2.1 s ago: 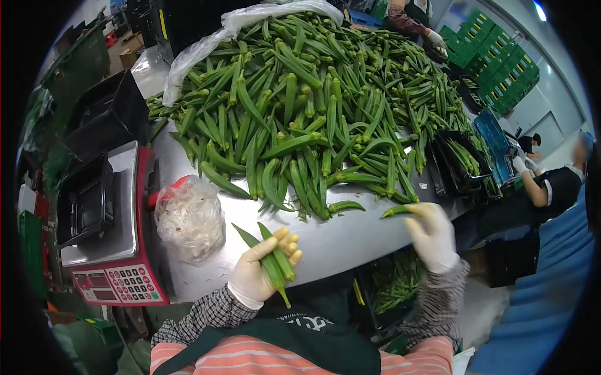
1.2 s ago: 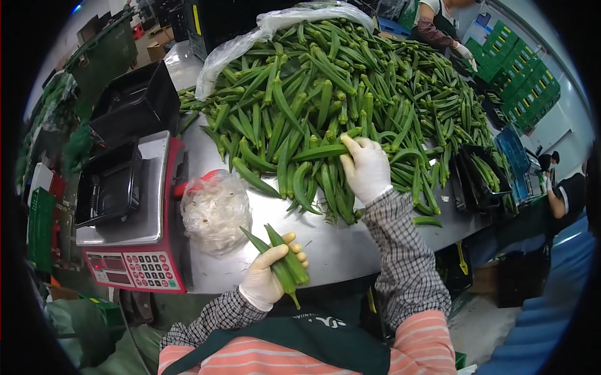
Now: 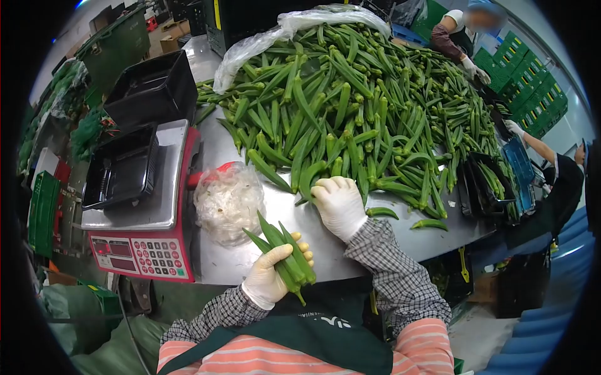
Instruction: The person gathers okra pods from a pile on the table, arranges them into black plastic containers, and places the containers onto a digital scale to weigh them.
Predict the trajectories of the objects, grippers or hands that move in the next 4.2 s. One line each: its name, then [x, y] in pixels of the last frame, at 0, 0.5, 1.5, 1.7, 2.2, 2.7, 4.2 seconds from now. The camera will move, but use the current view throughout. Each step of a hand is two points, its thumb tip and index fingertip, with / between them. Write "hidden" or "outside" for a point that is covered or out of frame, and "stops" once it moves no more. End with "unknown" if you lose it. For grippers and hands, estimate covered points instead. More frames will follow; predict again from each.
bunch of okra pods: [285, 258] [298, 252] [294, 252] [288, 252] [270, 251] [275, 262] [123, 157]
left hand: [288, 248]/[298, 235] [300, 245]/[312, 234] [297, 240]/[303, 226] [288, 242]/[300, 230] [266, 244]/[283, 229] [273, 254]/[290, 241] [277, 284]/[290, 257]
right hand: [320, 198]/[317, 190] [456, 235]/[457, 229] [315, 249]/[316, 243] [320, 184]/[318, 178] [321, 162]/[318, 159] [336, 128]/[332, 130] [400, 179]/[400, 169]

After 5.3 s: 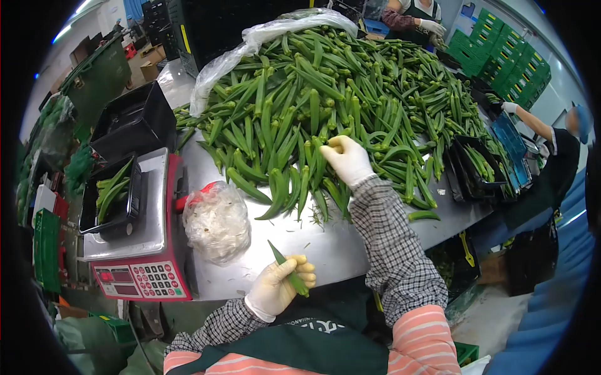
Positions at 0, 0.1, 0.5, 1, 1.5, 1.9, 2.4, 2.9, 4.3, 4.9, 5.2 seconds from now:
bunch of okra pods: [289, 270] [286, 272] [293, 271] [299, 269] [309, 268] [285, 264] [296, 270] [285, 263] [274, 272] [247, 285] [257, 286]
okra pod: hidden [318, 148] [335, 174] [332, 227] hidden hidden hidden hidden hidden hidden hidden
okra pod: hidden hidden hidden [377, 184] [377, 184] [361, 186] hidden hidden hidden hidden hidden
pair of okra pods: hidden hidden hidden hidden hidden hidden hidden hidden hidden [254, 157] [266, 186]
left hand: [288, 261]/[303, 259] [285, 264]/[299, 262] [293, 263]/[307, 261] [294, 255]/[315, 255] [306, 256]/[327, 256] [279, 252]/[299, 250] [290, 259]/[309, 255] [280, 258]/[292, 244] [271, 266]/[284, 248] [242, 276]/[254, 259] [250, 277]/[265, 258]
right hand: [323, 151]/[334, 142] [316, 153]/[327, 142] [341, 169]/[331, 161] [334, 232]/[331, 215] [388, 228]/[391, 204] [387, 183]/[385, 179] [345, 198]/[337, 184] [290, 240]/[282, 226] [452, 241]/[455, 229] [262, 172]/[261, 164] [279, 194]/[266, 192]

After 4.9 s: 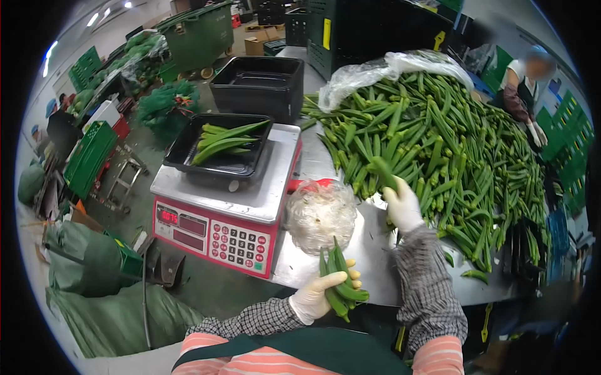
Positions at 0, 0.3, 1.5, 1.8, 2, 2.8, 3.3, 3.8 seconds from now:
bunch of okra pods: [338, 284] [350, 288] [347, 294] [331, 291] [288, 276] [204, 148] [204, 148] [213, 144]
pair of okra pods: [383, 174] [402, 205] hidden hidden hidden hidden hidden hidden
left hand: [341, 275]/[351, 263] [352, 278]/[363, 266] [353, 290]/[370, 277] [337, 289]/[366, 259] [294, 283]/[321, 247] [163, 107]/[165, 92] [206, 135]/[212, 119] [200, 94]/[205, 84]
right hand: [385, 191]/[385, 183] [410, 216]/[398, 210] [372, 300]/[370, 285] [348, 282]/[350, 266] [308, 256]/[296, 210] [384, 209]/[379, 201] [368, 223]/[364, 216] [249, 162]/[268, 171]

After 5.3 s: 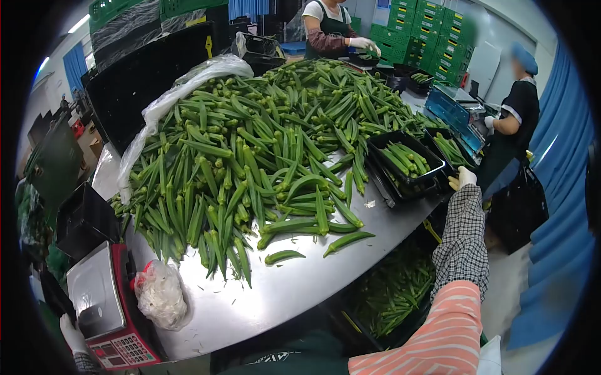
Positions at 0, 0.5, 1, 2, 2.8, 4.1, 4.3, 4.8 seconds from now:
black plastic tray: [56, 295] [71, 294] stops
bunch of okra pods: hidden hidden hidden [262, 304] [263, 305] [266, 314] [261, 316] [253, 320]
okra pod: [348, 241] [348, 241] [348, 241] [348, 241] hidden [335, 250] [327, 263] hidden
okra pod: hidden hidden hidden hidden hidden [284, 247] [284, 247] [282, 234]
left hand: [70, 322]/[64, 312] [71, 321]/[65, 303] [208, 321]/[216, 316] [272, 295]/[282, 284] [273, 313]/[280, 298] [276, 318]/[284, 303] [264, 316]/[278, 303] [258, 326]/[270, 308]
right hand: [459, 166]/[458, 169] [461, 164]/[461, 176] [357, 217]/[361, 212] [311, 272]/[307, 264] [316, 193]/[312, 176] [352, 243]/[340, 236] [336, 254]/[324, 248] [299, 247]/[300, 233]

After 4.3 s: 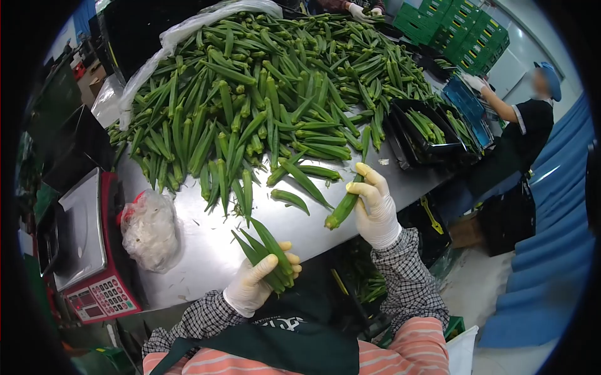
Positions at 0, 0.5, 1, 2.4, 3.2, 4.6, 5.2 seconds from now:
bunch of okra pods: [269, 258] [257, 262] [263, 259] [240, 253] stops
okra pod: [305, 183] [297, 172] hidden hidden hidden hidden hidden
okra pod: hidden hidden [307, 170] [307, 170] [307, 170] hidden [362, 221]
left hand: [273, 257]/[287, 245] [264, 269]/[278, 250] [263, 266]/[281, 250] [244, 258]/[258, 241] [240, 254]/[259, 239] [236, 253]/[251, 235] [237, 254]/[252, 239]
right hand: [358, 197]/[351, 186] [312, 189]/[315, 174] [278, 227]/[265, 204] [258, 249]/[254, 234] [263, 277]/[248, 271] [276, 165]/[289, 161] [378, 224]/[383, 210]

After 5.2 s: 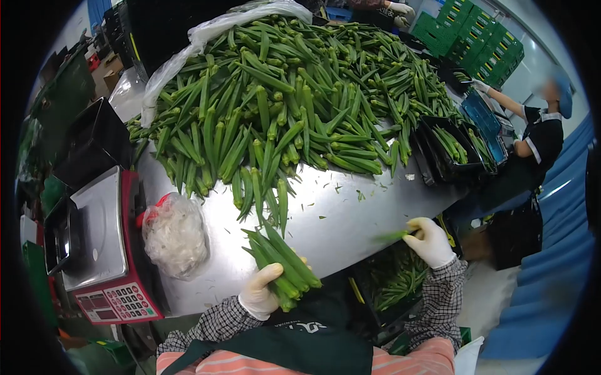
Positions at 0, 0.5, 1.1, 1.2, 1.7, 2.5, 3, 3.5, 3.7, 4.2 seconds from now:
bunch of okra pods: [281, 267] [264, 275] [241, 267] [246, 272] [70, 278] [63, 241] [61, 229] stops
bunch of okra pods: hidden hidden hidden hidden hidden hidden hidden [226, 274] [220, 279] [244, 268]
okra pod: hidden [326, 138] [315, 208] [301, 240] hidden hidden hidden hidden hidden hidden
left hand: [278, 268]/[292, 252] [257, 280]/[274, 258] [235, 278]/[256, 247] [244, 286]/[270, 249] [90, 298]/[74, 251] [73, 255]/[63, 218] [243, 326]/[245, 303] [241, 284]/[243, 278] [235, 282]/[240, 277] [255, 267]/[260, 253]
right hand: [406, 239]/[411, 226] [338, 143]/[339, 135] [345, 189]/[340, 195] [325, 219]/[321, 222] [292, 229]/[287, 220] [258, 191]/[263, 171] [305, 196]/[302, 192] [295, 226]/[280, 217] [301, 201]/[292, 192] [311, 236]/[311, 211]

